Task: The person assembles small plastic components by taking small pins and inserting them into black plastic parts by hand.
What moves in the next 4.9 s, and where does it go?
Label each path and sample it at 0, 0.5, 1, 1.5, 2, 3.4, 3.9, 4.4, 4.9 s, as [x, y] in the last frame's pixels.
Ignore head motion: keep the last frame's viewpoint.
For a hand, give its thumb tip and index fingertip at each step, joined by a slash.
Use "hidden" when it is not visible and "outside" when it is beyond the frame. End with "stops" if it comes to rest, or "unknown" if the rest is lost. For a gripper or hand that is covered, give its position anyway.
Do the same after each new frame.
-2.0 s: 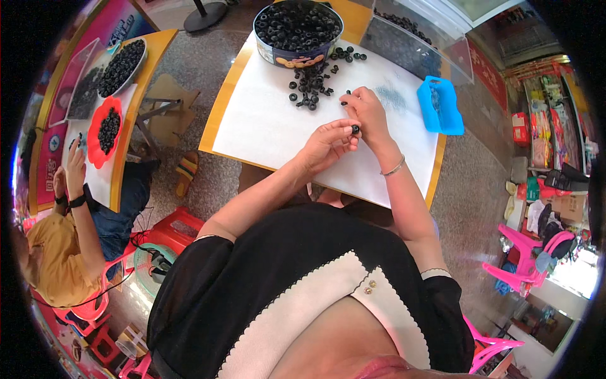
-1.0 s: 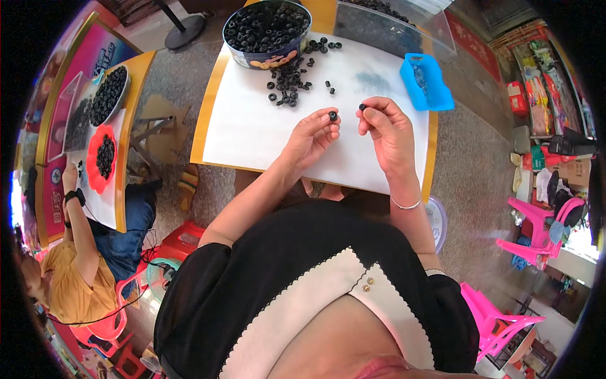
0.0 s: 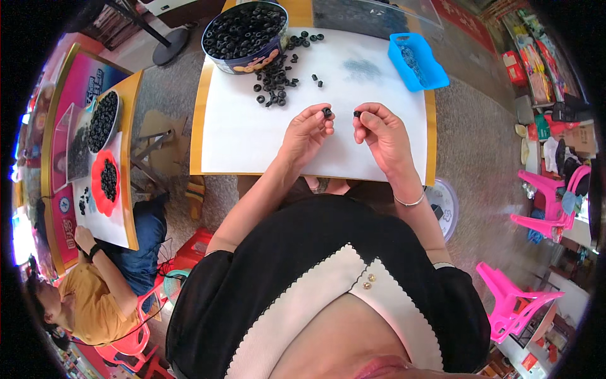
black plastic ring part: [327, 113] [327, 113] [329, 115] [331, 115] [334, 116] [339, 123] [332, 130] hidden hidden
small black plastic insert: [357, 114] [359, 115] [338, 114] hidden hidden hidden hidden hidden hidden
left hand: [320, 113]/[327, 106] [320, 113]/[327, 107] [322, 114]/[329, 108] [327, 116]/[331, 110] [330, 117]/[332, 110] [336, 122]/[331, 103] [326, 114]/[346, 113] [322, 112]/[338, 123] [323, 108]/[341, 113]
right hand: [364, 115]/[356, 110] [366, 119]/[362, 109] [346, 118]/[342, 109] [344, 119]/[339, 111] [346, 121]/[343, 113] [343, 129]/[335, 117] [330, 135]/[329, 128] [325, 134]/[323, 129] [382, 3]/outside

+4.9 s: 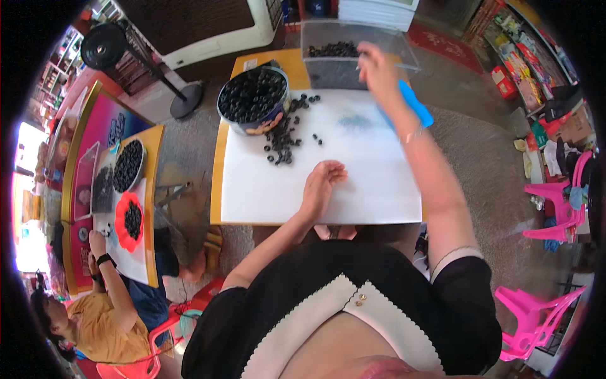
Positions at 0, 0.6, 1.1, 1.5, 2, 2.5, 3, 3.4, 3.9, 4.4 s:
black plastic ring part: hidden hidden [319, 147] [331, 162] stops
right hand: [361, 59]/[357, 49] [296, 141]/[292, 135] [324, 151]/[320, 145] [336, 168]/[332, 154] [344, 171]/[338, 161] [363, 149]/[362, 143] [343, 137]/[341, 132] [349, 148]/[347, 148] [338, 164]/[339, 161] [351, 147]/[348, 153]

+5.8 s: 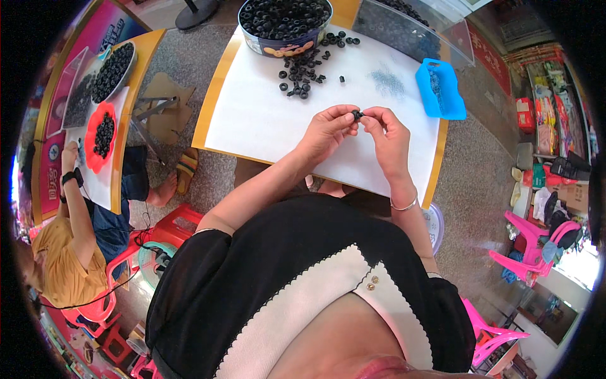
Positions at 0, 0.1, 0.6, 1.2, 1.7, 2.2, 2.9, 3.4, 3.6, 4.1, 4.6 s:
black plastic ring part: [356, 115] [357, 116] [363, 128] [364, 133] [361, 128] [347, 123] [365, 125] [372, 133] [374, 136] stops
left hand: [349, 114]/[357, 110] [352, 116]/[357, 110] [361, 128]/[362, 111] [363, 133]/[360, 111] [354, 116]/[365, 119] [361, 122]/[365, 116] [360, 123]/[362, 123] [366, 130]/[370, 131] [368, 139]/[373, 131] [366, 145]/[372, 134] [368, 139]/[383, 132]
right hand: [366, 118]/[366, 116] [365, 121]/[367, 116] [369, 132]/[364, 121] [367, 140]/[358, 128] [361, 136]/[357, 122] [346, 130]/[344, 118] [364, 131]/[361, 119] [379, 140]/[381, 135] [384, 145]/[386, 137] [384, 152]/[387, 144] [384, 138]/[380, 116]

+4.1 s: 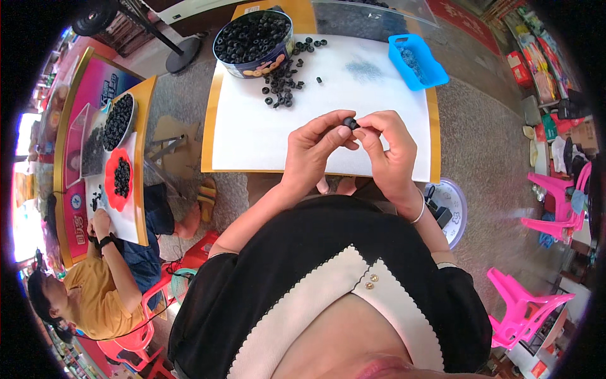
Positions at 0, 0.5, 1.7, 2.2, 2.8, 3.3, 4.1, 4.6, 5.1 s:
black plastic ring part: [349, 123] [350, 121] [364, 95] hidden hidden hidden hidden hidden hidden
black plastic ring part: hidden hidden hidden hidden [306, 89] [331, 109] [327, 116] [334, 115] [327, 106]
left hand: [345, 129]/[350, 118] [344, 122]/[360, 113] [328, 114]/[345, 123] [334, 122]/[342, 125] [327, 117]/[336, 119] [327, 110]/[334, 105] [325, 117]/[328, 111] [330, 117]/[333, 110] [323, 108]/[326, 101]
right hand: [362, 130]/[362, 121] [358, 116]/[351, 99] [361, 101]/[359, 91] [336, 20]/[335, 12] [312, 94]/[307, 86] [337, 117]/[335, 105] [348, 114]/[348, 111] [360, 84]/[364, 85] [342, 102]/[339, 99]

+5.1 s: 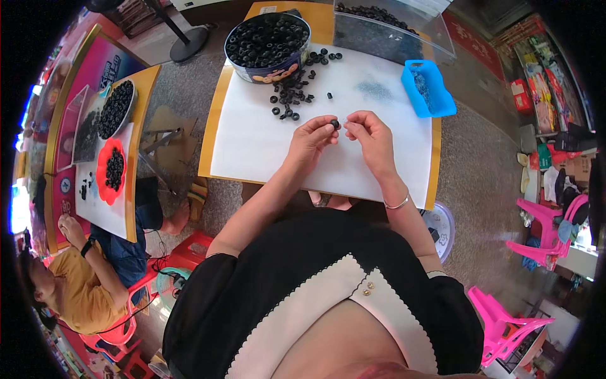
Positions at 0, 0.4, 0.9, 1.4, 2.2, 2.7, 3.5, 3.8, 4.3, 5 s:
black plastic ring part: [334, 124] [337, 125] [337, 125] [333, 122] [335, 123] [337, 127] [347, 138] [351, 138] [364, 111] [382, 74]
small black plastic insert: [329, 96] [329, 96] [329, 96] [339, 99] [340, 122] [341, 131] hidden hidden hidden hidden
left hand: [330, 126]/[334, 118] [333, 128]/[337, 120] [331, 124]/[338, 118] [326, 122]/[334, 116] [329, 123]/[336, 117] [333, 126]/[339, 120] [344, 136]/[341, 115] [341, 132]/[346, 120] [346, 132]/[360, 136] [328, 123]/[348, 134]
right hand: [351, 123]/[348, 120] [344, 129]/[345, 125] [353, 104]/[353, 101] [339, 104]/[338, 99] [346, 125]/[345, 120] [346, 133]/[344, 126] [353, 143]/[345, 132] [353, 145]/[348, 132] [343, 148]/[339, 142] [380, 83]/[374, 69]

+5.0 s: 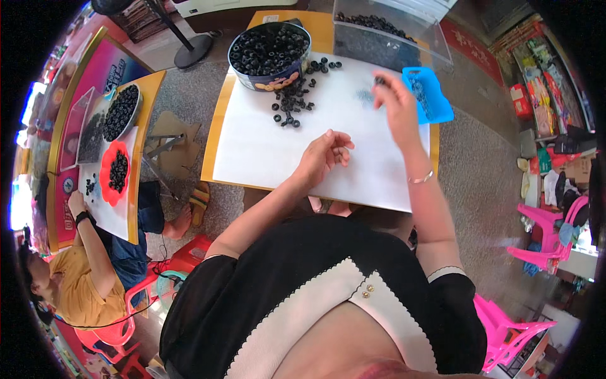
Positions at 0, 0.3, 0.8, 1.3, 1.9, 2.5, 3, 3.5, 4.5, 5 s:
black plastic ring part: [296, 124] [296, 124] [297, 123] [338, 127] [345, 137] [345, 138] [342, 136] [343, 136] [341, 136] [343, 141]
left hand: [328, 130]/[348, 140] [336, 133]/[350, 139] [345, 149]/[339, 167] [328, 125]/[336, 128] [339, 137]/[345, 135] [343, 140]/[345, 134] [338, 138]/[341, 132] [339, 138]/[343, 133] stops
right hand: [379, 90]/[372, 76] [393, 20]/[399, 8] [303, 127]/[301, 117] [345, 133]/[337, 121] [348, 144]/[347, 131] [350, 144]/[351, 138] [366, 110]/[369, 108] [366, 112]/[365, 107] [388, 135]/[388, 129] [393, 137]/[392, 130]

